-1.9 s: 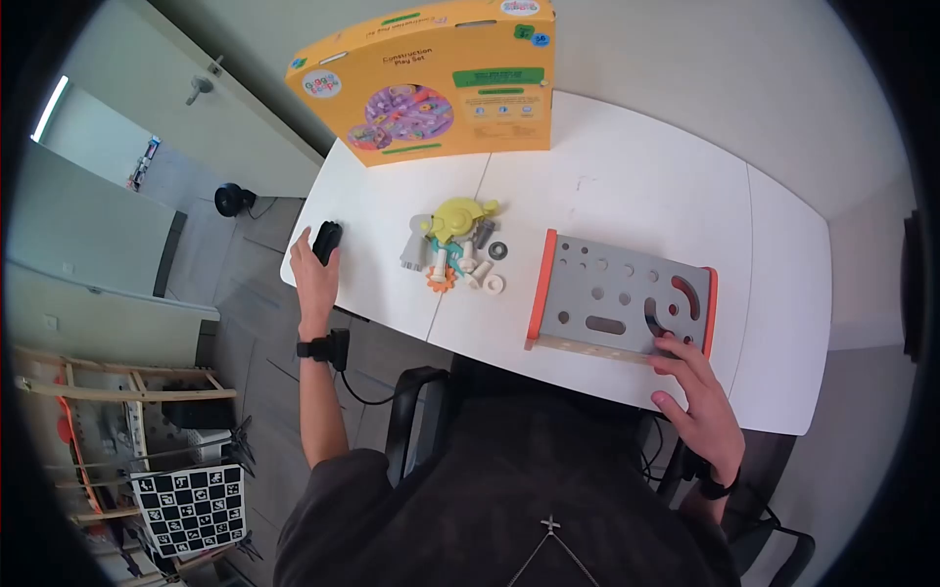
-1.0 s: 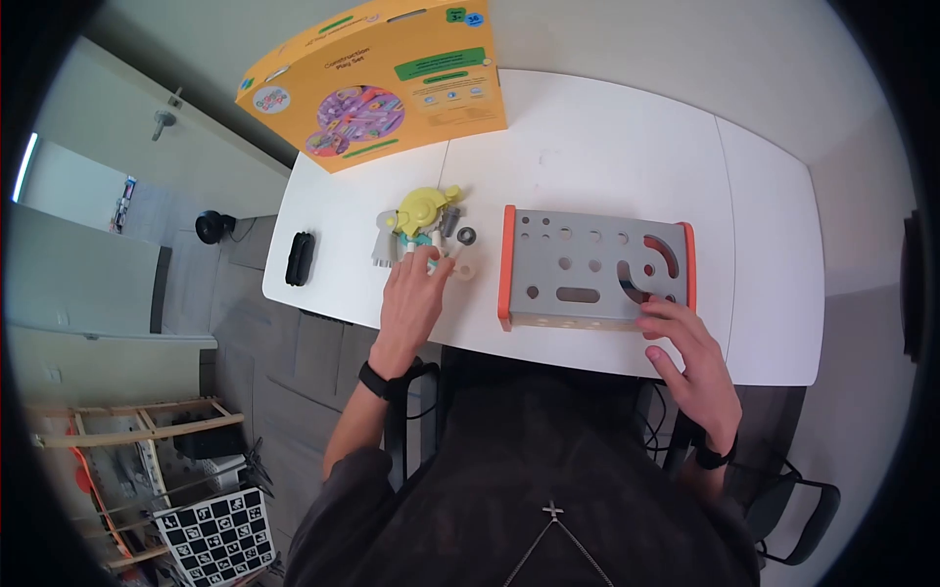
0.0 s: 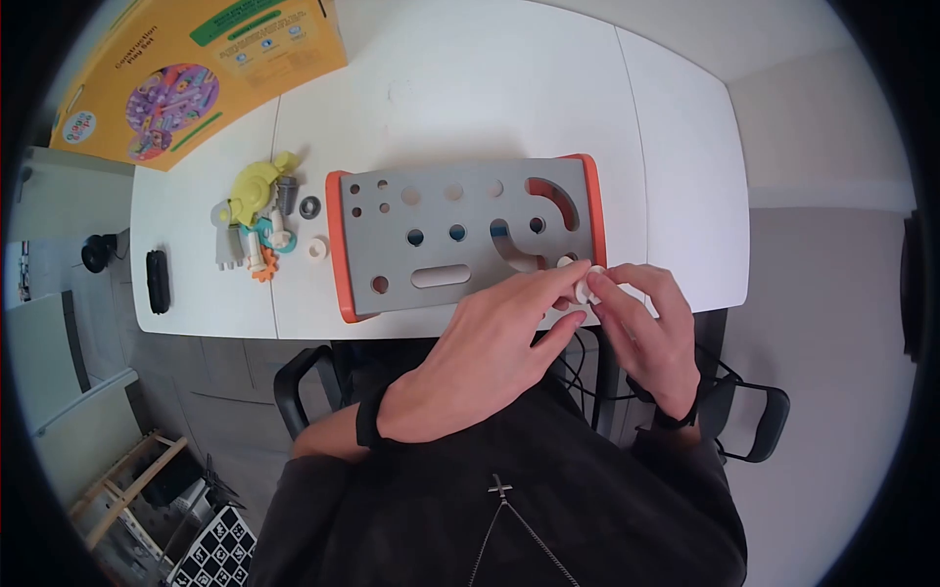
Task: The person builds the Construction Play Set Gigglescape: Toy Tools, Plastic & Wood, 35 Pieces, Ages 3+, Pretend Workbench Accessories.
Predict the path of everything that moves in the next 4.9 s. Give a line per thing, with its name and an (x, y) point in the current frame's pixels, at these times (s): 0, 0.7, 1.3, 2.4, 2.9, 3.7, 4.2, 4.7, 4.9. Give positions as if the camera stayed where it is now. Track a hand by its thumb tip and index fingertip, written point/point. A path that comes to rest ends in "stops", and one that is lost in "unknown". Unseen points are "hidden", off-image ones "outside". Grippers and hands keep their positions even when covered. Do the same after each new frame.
white toy bolt: (583, 285) (591, 265) (590, 265) (586, 260) (585, 259) (583, 264) (582, 262) (579, 258) (581, 265)
left hand: (573, 320)/(584, 269) (551, 288)/(557, 260) (564, 273)/(567, 249) (572, 268)/(566, 254) (568, 267)/(565, 254) (566, 270)/(560, 258) (566, 272)/(566, 257) (562, 274)/(571, 247) (559, 272)/(568, 247)
right hand: (602, 307)/(592, 277) (593, 282)/(619, 264) (590, 288)/(598, 259) (599, 281)/(602, 255) (593, 281)/(601, 253) (588, 282)/(616, 263) (597, 284)/(624, 272) (583, 280)/(622, 274) (573, 279)/(610, 265)

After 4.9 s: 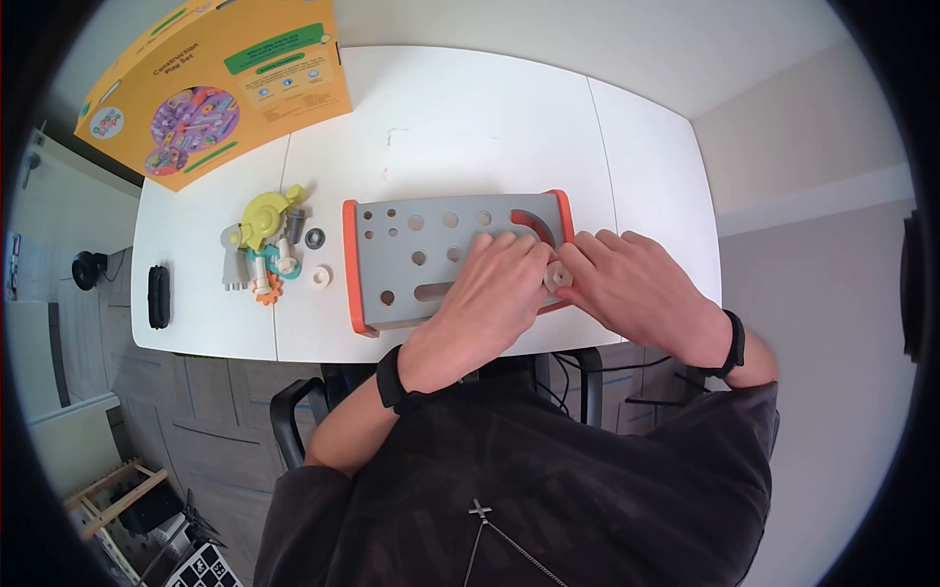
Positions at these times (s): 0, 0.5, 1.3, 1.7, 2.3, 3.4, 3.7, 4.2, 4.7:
left hand: (539, 284)/(545, 263) (540, 284)/(540, 272) (561, 296)/(546, 265) (561, 299)/(549, 266) (556, 299)/(560, 243) (538, 288)/(566, 219) (522, 283)/(557, 216) (520, 286)/(556, 221) (530, 296)/(570, 241)
right hand: (550, 283)/(581, 271) (556, 285)/(578, 270) (555, 287)/(579, 262) (556, 284)/(577, 270) (563, 288)/(582, 272) (568, 291)/(592, 282) (542, 288)/(570, 276) (560, 298)/(560, 275) (539, 282)/(562, 265)

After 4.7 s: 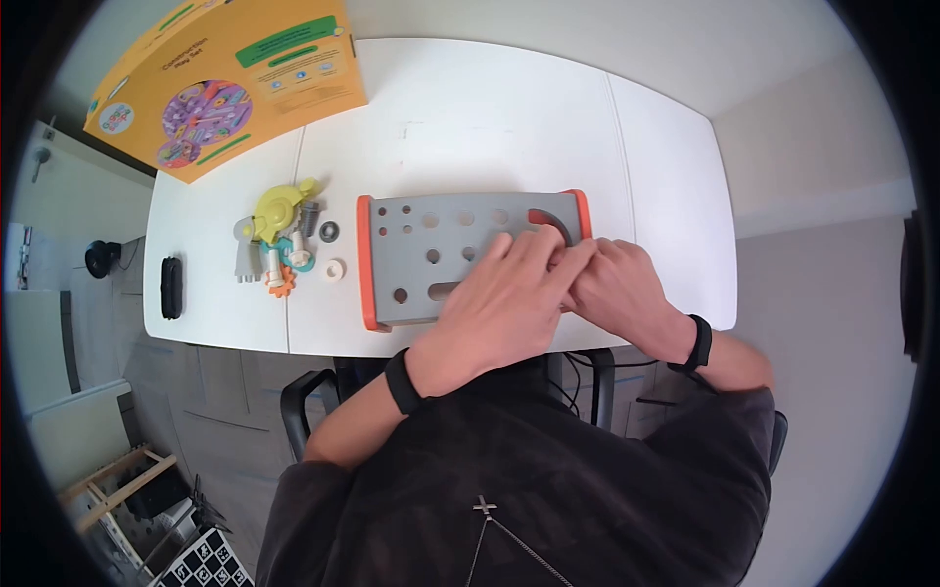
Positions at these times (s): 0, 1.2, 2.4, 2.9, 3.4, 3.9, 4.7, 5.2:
wooden toy toolbox with grey base and orange ends: (467, 255) (471, 238) (477, 247) (477, 247) (477, 247) (475, 243) (500, 271) (467, 301)
grey toy bolt: (308, 219) hidden (510, 362) (512, 331) (521, 320) (513, 302) (604, 311) (520, 325)
left hand: (544, 297)/(587, 242) (314, 224)/(303, 216) (476, 355)/(504, 335) (479, 346)/(489, 325) (494, 357)/(504, 336) (489, 356)/(496, 341) (449, 340)/(437, 279) (434, 363)/(427, 306)
right hand: (554, 281)/(577, 265) (580, 266)/(593, 282) (519, 381)/(518, 348) (519, 346)/(523, 326) (531, 329)/(540, 297) (516, 306)/(534, 268) (622, 298)/(566, 301) (551, 314)/(537, 297)

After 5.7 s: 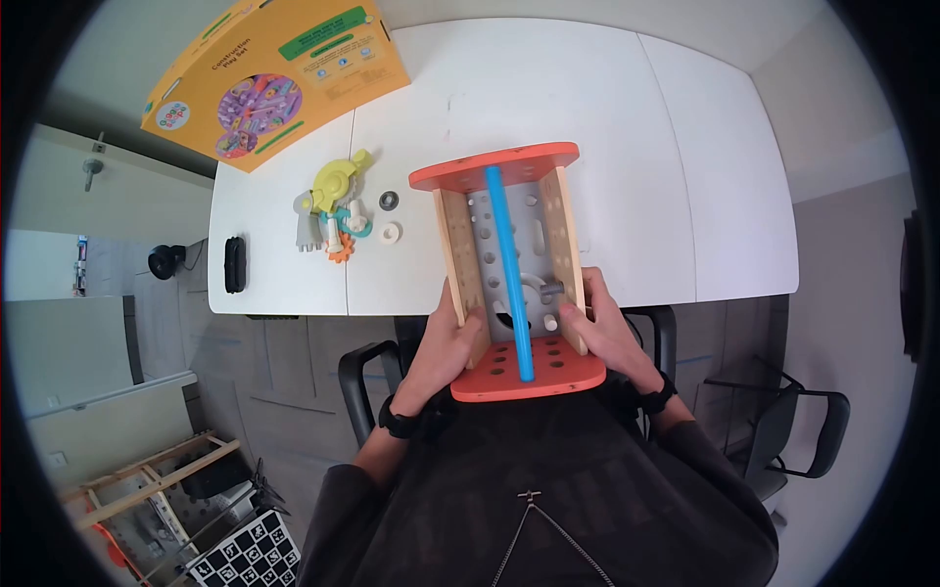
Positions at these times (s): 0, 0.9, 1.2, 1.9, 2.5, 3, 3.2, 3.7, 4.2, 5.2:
dark grey toy nut: (388, 200) (398, 196) (444, 217) (546, 291) (549, 286) stops
left hand: (478, 309)/(466, 271) (397, 205)/(386, 198) (440, 238)/(435, 214) (528, 302)/(530, 283) (536, 301)/(529, 284) stops

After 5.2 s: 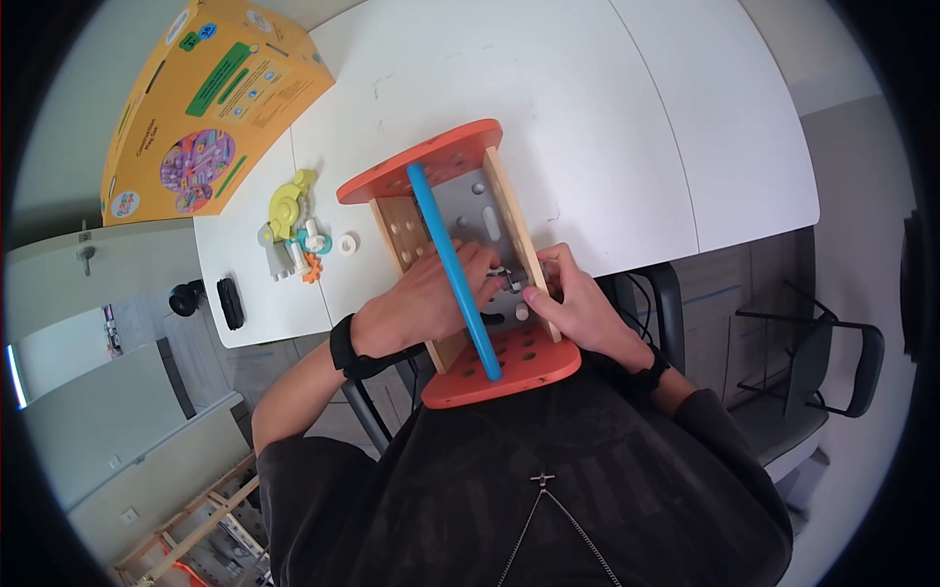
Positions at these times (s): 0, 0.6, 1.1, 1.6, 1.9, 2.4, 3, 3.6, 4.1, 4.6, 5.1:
left hand: (496, 289)/(484, 272) (500, 290)/(492, 272) (505, 284)/(497, 272) (504, 285)/(493, 268) (506, 277)/(489, 274) (508, 284)/(494, 268) (509, 284)/(499, 268) (510, 284)/(497, 267) (516, 287)/(501, 267) (518, 282)/(513, 272) (520, 282)/(520, 275)

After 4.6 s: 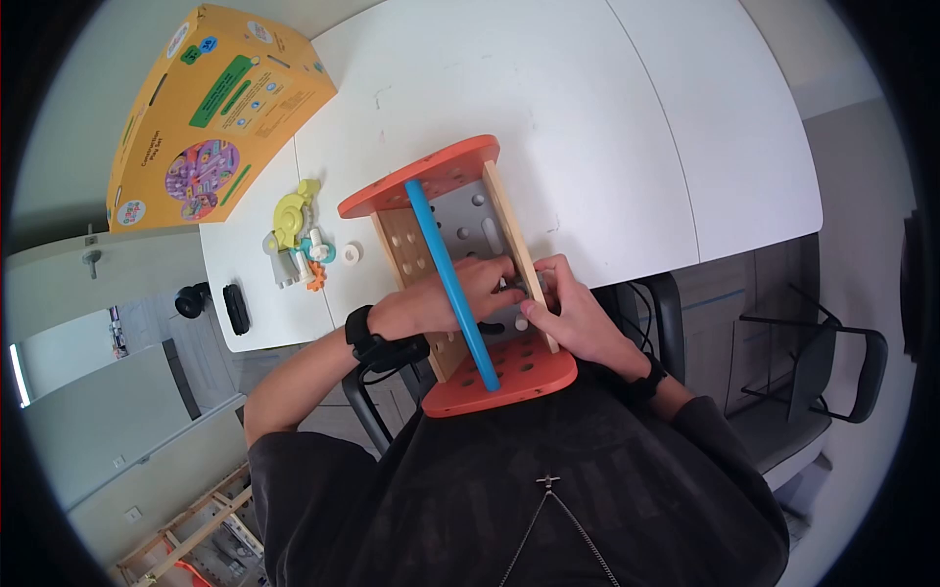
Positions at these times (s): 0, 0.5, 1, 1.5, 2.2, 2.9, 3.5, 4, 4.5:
wooden toy toolbox with grey base and orange ends: (458, 271) (458, 271) (457, 271) (460, 274) (417, 269) (403, 197) (396, 188) (402, 173) (391, 188)
grey toy bolt: hidden hidden hidden (505, 295) (395, 249) stops
left hand: (517, 293)/(512, 282) (519, 292)/(520, 285) (523, 293)/(520, 285) (457, 317)/(460, 285) (430, 320)/(438, 280) (455, 262)/(472, 250) (330, 307)/(332, 297) (320, 286)/(305, 272) (324, 283)/(313, 274)
right hand: (524, 303)/(531, 274) (525, 303)/(531, 275) (525, 303)/(531, 275) (528, 314)/(538, 268) (521, 333)/(538, 233) (531, 248)/(452, 210) (526, 221)/(456, 219) (510, 197)/(451, 210) (488, 252)/(442, 226)

